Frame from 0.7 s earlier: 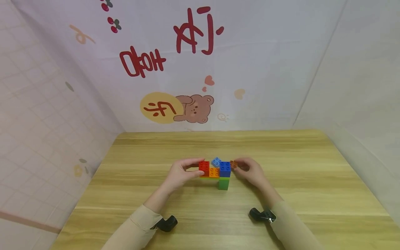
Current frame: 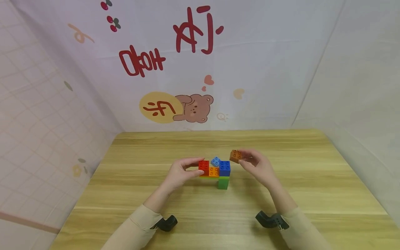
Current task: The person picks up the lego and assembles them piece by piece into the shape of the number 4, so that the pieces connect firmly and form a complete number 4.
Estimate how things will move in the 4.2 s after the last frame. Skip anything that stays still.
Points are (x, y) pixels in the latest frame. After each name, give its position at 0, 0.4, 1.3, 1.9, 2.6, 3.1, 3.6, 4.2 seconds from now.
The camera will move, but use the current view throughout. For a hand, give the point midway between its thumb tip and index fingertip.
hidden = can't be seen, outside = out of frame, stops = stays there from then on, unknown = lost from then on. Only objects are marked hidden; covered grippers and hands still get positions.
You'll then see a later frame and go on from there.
brown lego brick: (236, 156) (229, 159) (226, 163) (226, 164) (225, 163) (225, 163) (230, 164) (232, 167)
left hand: (204, 166) (204, 166) (204, 165) (204, 166) (204, 166) (204, 166) (204, 159) (214, 154)
right hand: (240, 157) (233, 161) (228, 164) (227, 164) (226, 164) (226, 165) (232, 166) (233, 168)

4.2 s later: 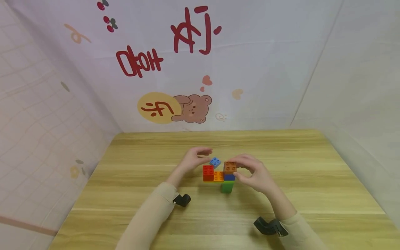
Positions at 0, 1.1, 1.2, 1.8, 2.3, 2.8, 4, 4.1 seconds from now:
light blue lego brick: (215, 162) (215, 162) (215, 162) (215, 164) (205, 163) (199, 161) (208, 167) (208, 167)
left hand: (212, 155) (216, 160) (216, 161) (214, 161) (205, 163) (200, 161) (209, 167) (209, 167)

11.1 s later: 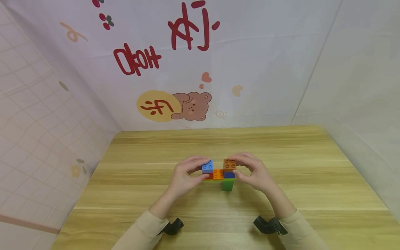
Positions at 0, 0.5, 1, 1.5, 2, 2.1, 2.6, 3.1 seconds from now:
brown lego brick: (230, 165) (230, 165) (229, 165) (230, 160) (227, 158) (227, 157) (225, 156) (223, 155)
light blue lego brick: (208, 166) (208, 166) (207, 166) (208, 159) (206, 157) stops
left hand: (209, 169) (209, 168) (208, 168) (205, 163) (205, 160) stops
right hand: (231, 167) (232, 167) (233, 166) (233, 162) (230, 159) (230, 159) (228, 158) (227, 158)

